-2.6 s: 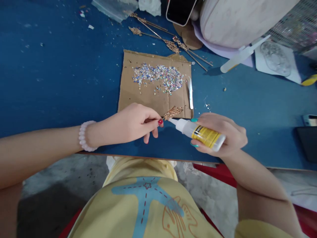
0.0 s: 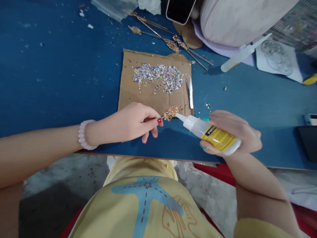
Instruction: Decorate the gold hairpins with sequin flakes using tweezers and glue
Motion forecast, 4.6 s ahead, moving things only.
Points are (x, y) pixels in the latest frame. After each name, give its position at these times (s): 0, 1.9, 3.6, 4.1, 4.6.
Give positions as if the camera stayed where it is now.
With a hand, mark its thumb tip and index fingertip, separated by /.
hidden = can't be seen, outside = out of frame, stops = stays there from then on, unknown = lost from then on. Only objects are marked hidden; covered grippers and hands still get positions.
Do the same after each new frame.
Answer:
gold hairpin with ornate head: (166, 116) (166, 102) (149, 75) (151, 78) (153, 81)
glue bottle with yellow label: (210, 132) (239, 105) (221, 75) (218, 77) (218, 77)
left hand: (159, 122)/(159, 131) (159, 110)/(160, 119) (151, 82)/(153, 89) (154, 85)/(154, 93) (155, 88)/(155, 96)
right hand: (192, 143)/(201, 121) (242, 110)/(230, 97) (206, 86)/(214, 75) (194, 100)/(198, 95) (197, 104)/(189, 93)

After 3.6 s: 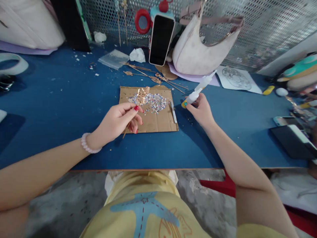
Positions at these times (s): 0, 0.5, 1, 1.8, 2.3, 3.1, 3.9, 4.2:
gold hairpin with ornate head: (138, 104) (140, 106) (141, 107) (147, 112) (148, 115) (152, 121) (157, 131) (158, 131)
metal tweezers: (174, 113) (174, 113) (174, 110) (180, 129) (178, 130) (183, 132) (195, 143) (194, 142)
left hand: (140, 108)/(142, 113) (142, 110)/(143, 115) (143, 112)/(144, 117) (144, 117)/(146, 122) (145, 120)/(148, 124) (148, 126)/(149, 133) (152, 136)/(157, 142) (153, 137)/(156, 143)
right hand: (186, 105)/(190, 96) (177, 116)/(179, 113) (180, 119)/(173, 111) (177, 131)/(176, 133) (175, 132)/(169, 130) (172, 136)/(171, 134) (179, 141)/(178, 144) (177, 141)/(177, 143)

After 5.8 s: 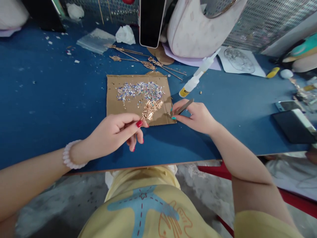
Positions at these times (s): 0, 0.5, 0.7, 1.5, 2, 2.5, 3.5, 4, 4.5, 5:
gold hairpin with ornate head: (145, 116) (144, 116) (145, 115) (148, 121) (146, 119) (144, 115) (146, 115) (144, 116) (145, 115) (140, 108)
glue bottle with yellow label: (190, 86) (190, 86) (190, 86) (198, 78) (239, 63) (243, 65) (189, 102) (189, 99) (211, 76) (247, 62)
metal tweezers: (183, 108) (184, 117) (181, 112) (178, 109) stops
left hand: (140, 124)/(146, 128) (140, 123)/(146, 126) (140, 122)/(146, 125) (143, 127)/(146, 132) (142, 126)/(143, 131) (142, 121)/(143, 126) (141, 121)/(145, 127) (140, 121)/(144, 128) (142, 122)/(144, 129) (137, 116)/(141, 121)
right hand: (172, 116)/(173, 113) (177, 116)/(172, 115) (179, 110)/(170, 109) (187, 90)/(188, 81) (234, 65)/(227, 64) (241, 73)/(228, 57) (183, 115)/(180, 101) (184, 112)/(180, 98) (204, 85)/(204, 77) (234, 65)/(238, 66)

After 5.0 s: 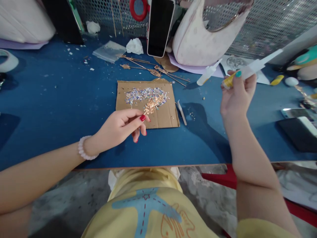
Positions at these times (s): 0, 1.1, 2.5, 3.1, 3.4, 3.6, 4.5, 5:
gold hairpin with ornate head: (147, 111) (144, 106) (155, 128) (161, 130) (162, 126) (160, 124) (159, 121) (158, 121)
glue bottle with yellow label: (245, 73) (214, 84) stops
left hand: (144, 118)/(147, 123) (143, 113)/(148, 113) (157, 136)/(151, 137) (157, 135)/(156, 132) (154, 133)/(148, 141) (152, 127)/(152, 136) (151, 130)/(161, 130) (152, 132)/(162, 128)
right hand: (235, 74)/(239, 75) (215, 84)/(232, 71) (153, 146)/(149, 142) (153, 143)/(150, 145) (155, 141)/(154, 143) (155, 141)/(155, 143) (156, 142)/(157, 144) (156, 142)/(158, 144)

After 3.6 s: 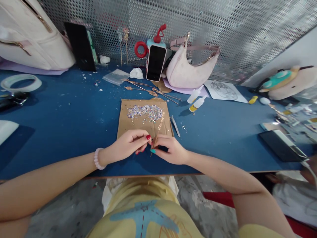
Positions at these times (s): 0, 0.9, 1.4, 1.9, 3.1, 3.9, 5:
gold hairpin with ornate head: (157, 135) (156, 132) (155, 133) (153, 133) (151, 132) (151, 132) (150, 134)
left hand: (150, 137)/(150, 145) (150, 140)/(157, 140) (150, 142)/(158, 138) (150, 143)/(155, 143) (150, 142)/(155, 143) (151, 141)/(156, 143) (152, 141)/(157, 143)

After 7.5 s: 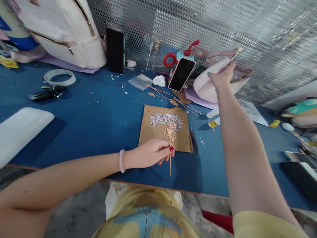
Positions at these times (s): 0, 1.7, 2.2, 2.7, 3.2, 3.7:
gold hairpin with ornate head: (170, 143) (166, 141) (165, 140) (166, 136) stops
pale pink handbag: (218, 81) (219, 88) stops
left hand: (174, 148)/(172, 158) (169, 147)/(169, 155) (169, 145)/(167, 153) (169, 140)/(169, 148) stops

